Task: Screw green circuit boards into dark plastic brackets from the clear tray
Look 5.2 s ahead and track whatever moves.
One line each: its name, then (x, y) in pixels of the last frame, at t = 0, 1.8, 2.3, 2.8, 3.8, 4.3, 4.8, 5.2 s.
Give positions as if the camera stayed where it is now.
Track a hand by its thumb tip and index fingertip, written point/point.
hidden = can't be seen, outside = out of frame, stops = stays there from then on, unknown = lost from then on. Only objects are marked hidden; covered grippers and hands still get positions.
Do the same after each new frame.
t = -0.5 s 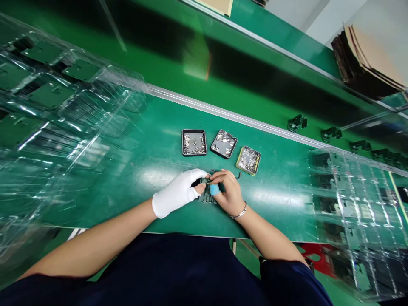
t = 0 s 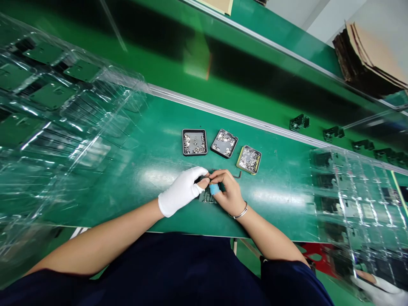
dark green plastic bracket: (207, 190) (282, 116) stops
dark green plastic bracket: (17, 131) (17, 131) (27, 121) (52, 195) (202, 188) stops
left hand: (209, 179)/(210, 178) (142, 189)/(160, 175) (20, 136)/(49, 115) (36, 227)/(53, 171) (195, 141)/(193, 145) (201, 164)/(193, 177) (202, 213)/(192, 232) (202, 196)/(203, 175)

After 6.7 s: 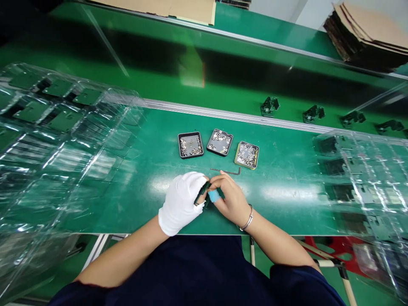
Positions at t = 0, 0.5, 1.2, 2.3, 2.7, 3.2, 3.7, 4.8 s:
left hand: (204, 189)/(209, 180) (200, 189)/(208, 181) (207, 190)/(209, 177) (206, 195)/(203, 172) (209, 202)/(205, 185) (209, 215)/(206, 188) (204, 205)/(207, 189) (204, 185)/(207, 182)

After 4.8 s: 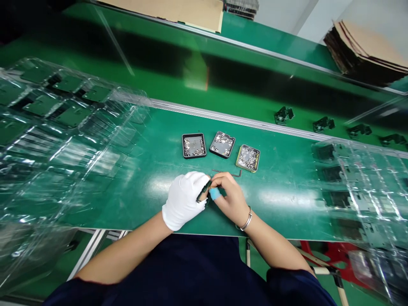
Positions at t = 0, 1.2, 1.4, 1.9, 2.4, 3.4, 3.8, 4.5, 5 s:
left hand: (205, 185)/(208, 182) (202, 184)/(204, 178) (195, 178)/(196, 170) (193, 177)/(197, 173) (205, 198)/(204, 202) (200, 197)/(207, 186) (204, 197)/(204, 181) (187, 192)/(191, 184) (181, 186)/(185, 188)
right hand: (214, 188)/(210, 188) (219, 179)/(213, 178) (232, 147)/(225, 146) (225, 152)/(222, 154) (209, 201)/(212, 204) (215, 194)/(209, 193) (214, 191)/(209, 192) (218, 179)/(216, 181) (218, 180)/(215, 181)

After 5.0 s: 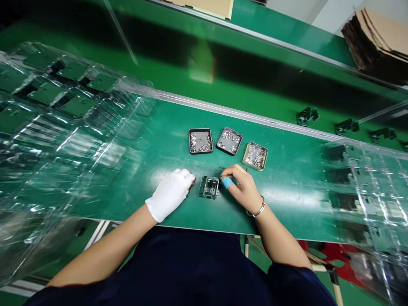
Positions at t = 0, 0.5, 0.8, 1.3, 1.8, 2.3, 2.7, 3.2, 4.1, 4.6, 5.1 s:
dark green plastic bracket: (210, 188) (210, 188) (210, 188) (210, 188) (209, 188) (209, 192) (205, 194) (205, 192) (203, 179) (204, 179) (201, 185)
left hand: (187, 182)/(191, 184) (216, 193)/(211, 200) (215, 194)/(210, 202) (213, 194)/(208, 204) (212, 195)/(211, 172) (208, 196)/(210, 180) (202, 184)/(202, 189) (204, 182)/(206, 177) (200, 190)/(199, 171) (200, 190)/(199, 171) (202, 195)/(197, 166)
right hand: (225, 178)/(222, 179) (213, 205)/(211, 204) (215, 198)/(215, 199) (215, 200)/(214, 198) (221, 187)/(218, 188) (223, 188)/(215, 186) (216, 190)/(207, 187) (219, 183)/(213, 183) (224, 182)/(216, 180) (224, 186)/(216, 185) (215, 185)/(217, 184)

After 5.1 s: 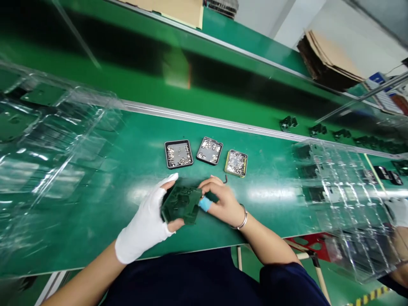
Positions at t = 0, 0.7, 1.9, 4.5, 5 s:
dark green plastic bracket: (182, 205) (188, 205) (188, 202) (267, 117) (267, 117)
dark green plastic bracket: (10, 124) (10, 124) (10, 124) (10, 124) (19, 115)
left hand: (185, 212)/(176, 182) (189, 212)/(192, 188) (184, 193)/(189, 186) unknown
right hand: (198, 200)/(200, 199) (236, 164)/(229, 161) (199, 195)/(196, 197) unknown

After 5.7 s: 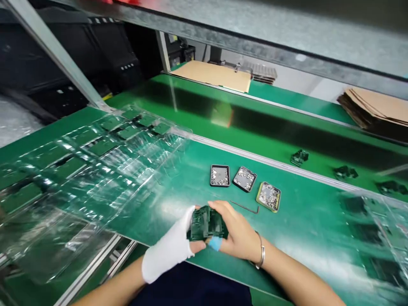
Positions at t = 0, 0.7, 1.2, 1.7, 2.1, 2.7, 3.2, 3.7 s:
dark green plastic bracket: (207, 224) (230, 217) (230, 218) (229, 216) (229, 216) (228, 219) (223, 223) (225, 224)
left hand: (203, 241)/(203, 207) (221, 174)/(222, 175) (220, 171)/(219, 174) (231, 203)/(227, 207) (225, 227)/(222, 234) (228, 230)/(227, 205) (227, 230)/(227, 212) (226, 230)/(228, 212)
right hand: (209, 242)/(208, 202) (236, 229)/(237, 201) (236, 230)/(234, 204) (238, 220)/(238, 211) (232, 234)/(230, 233) (244, 217)/(242, 218) (234, 221)/(232, 221) (236, 219)/(234, 220)

